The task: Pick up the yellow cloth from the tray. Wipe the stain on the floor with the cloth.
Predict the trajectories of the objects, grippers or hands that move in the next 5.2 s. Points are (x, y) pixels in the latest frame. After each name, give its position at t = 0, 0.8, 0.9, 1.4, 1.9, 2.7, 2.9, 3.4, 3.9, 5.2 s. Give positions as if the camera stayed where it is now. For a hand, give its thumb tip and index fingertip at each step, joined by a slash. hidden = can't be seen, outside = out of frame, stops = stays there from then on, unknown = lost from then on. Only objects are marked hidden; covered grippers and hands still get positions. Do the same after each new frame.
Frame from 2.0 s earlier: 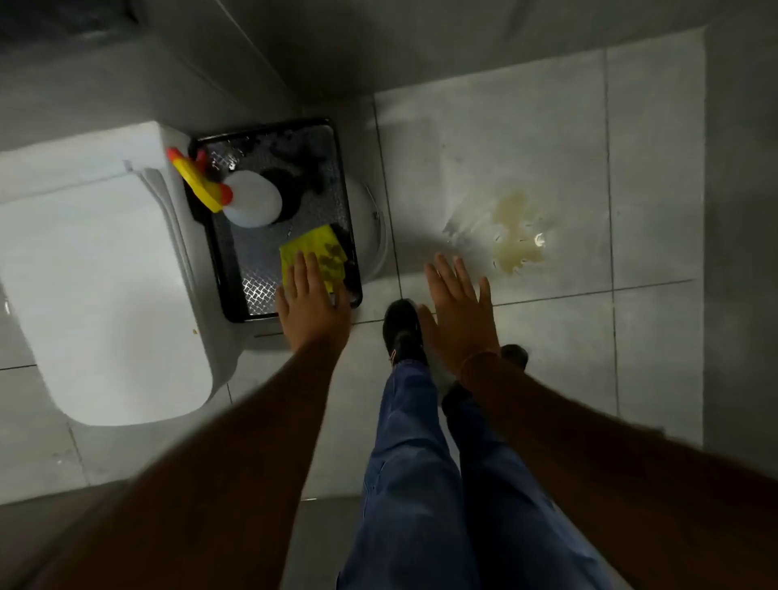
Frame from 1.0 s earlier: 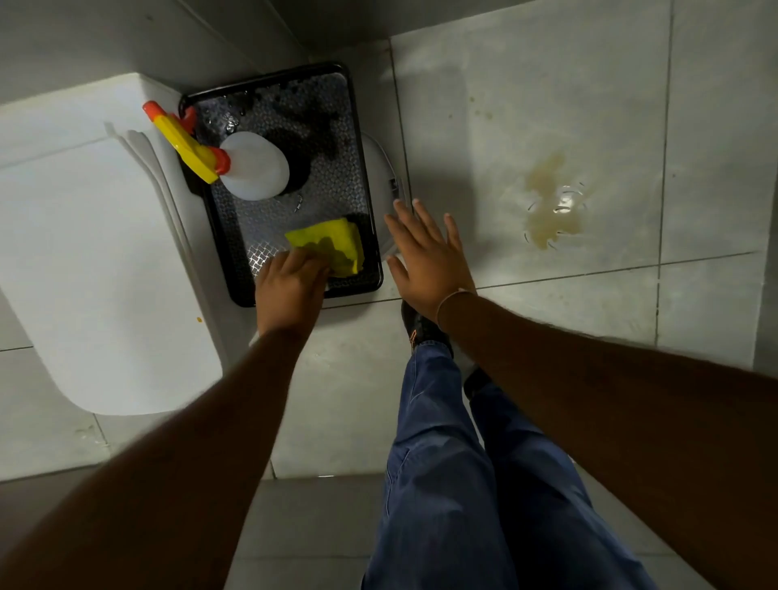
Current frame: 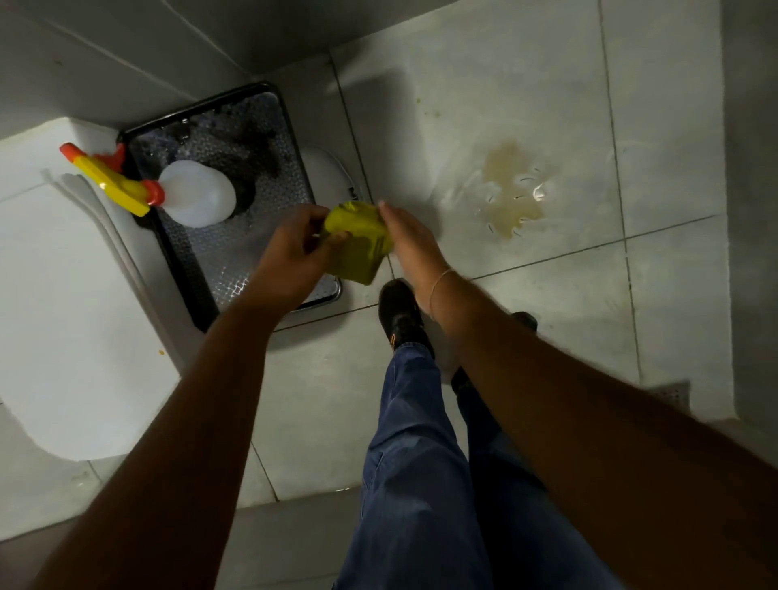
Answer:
yellow cloth: (356, 242) (542, 261) (535, 236) (460, 239) (467, 239) (488, 259) (551, 225) (541, 241) (488, 246) (504, 215)
left hand: (341, 235)/(339, 225) (428, 272)/(409, 242) (425, 265)/(408, 233) (400, 257)/(402, 221) (396, 257)/(398, 222) (422, 245)/(416, 215) (425, 244)/(421, 215) (430, 249)/(422, 214) (431, 242)/(422, 213) (431, 249)/(422, 215)
right hand: (379, 205)/(369, 216) (537, 254)/(539, 269) (529, 234)/(530, 250) (466, 250)/(457, 235) (470, 253)/(457, 239) (500, 274)/(480, 260) (546, 243)/(543, 218) (535, 259)/(535, 234) (494, 257)/(476, 242) (508, 225)/(493, 210)

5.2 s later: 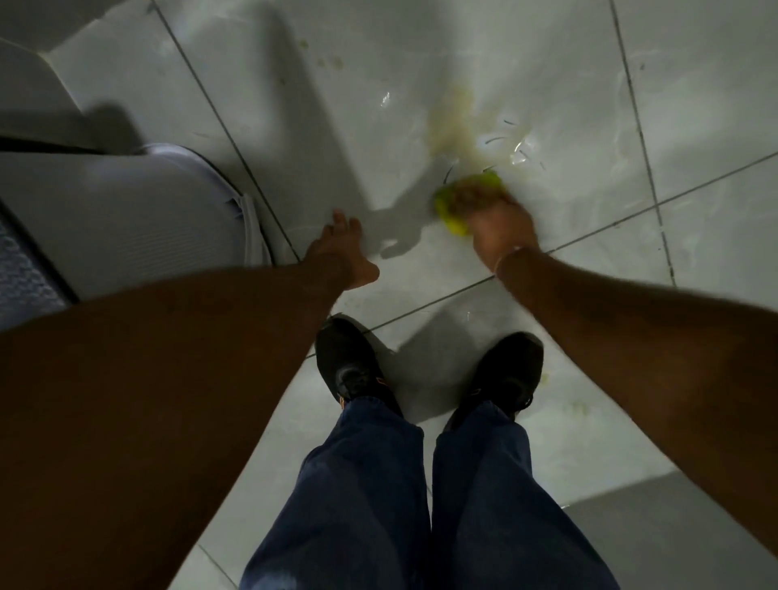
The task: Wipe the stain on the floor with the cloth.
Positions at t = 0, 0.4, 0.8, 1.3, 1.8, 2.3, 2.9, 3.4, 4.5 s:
yellow cloth: (469, 201) (437, 256) (561, 162) (536, 158) (524, 152) (452, 189) (465, 149) (419, 221) (427, 207)
left hand: (370, 269)/(351, 219) (365, 237)/(354, 208) (382, 254)/(367, 211) (377, 262)/(366, 211) (376, 261)/(365, 210) (376, 259)/(365, 209) (373, 256)/(364, 211) (369, 256)/(365, 209) (370, 251)/(347, 204)
right hand: (478, 214)/(453, 195) (444, 281)/(418, 253) (547, 188)/(558, 149) (530, 187)/(523, 149) (520, 168)/(503, 150) (469, 200)/(438, 185) (481, 163)/(459, 134) (433, 236)/(398, 229) (439, 232)/(408, 210)

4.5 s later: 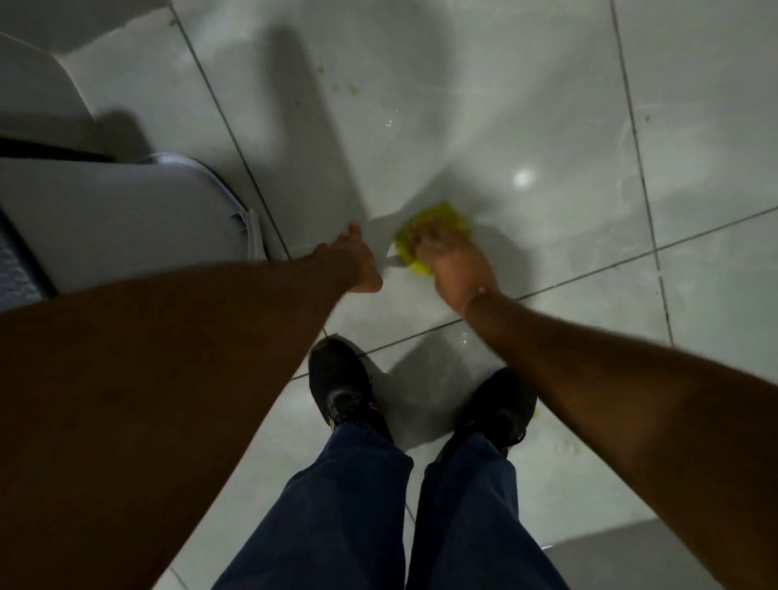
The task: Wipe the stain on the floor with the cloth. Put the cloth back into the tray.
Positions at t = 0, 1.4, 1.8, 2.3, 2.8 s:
yellow cloth: (433, 237) (513, 198) (430, 330) (408, 343) outside
left hand: (373, 276)/(353, 227) (394, 292)/(372, 233) (364, 300)/(378, 241) (334, 435)/(309, 331) outside
right hand: (443, 263)/(414, 238) (493, 224)/(500, 185) (424, 347)/(418, 337) (428, 368)/(421, 346) outside

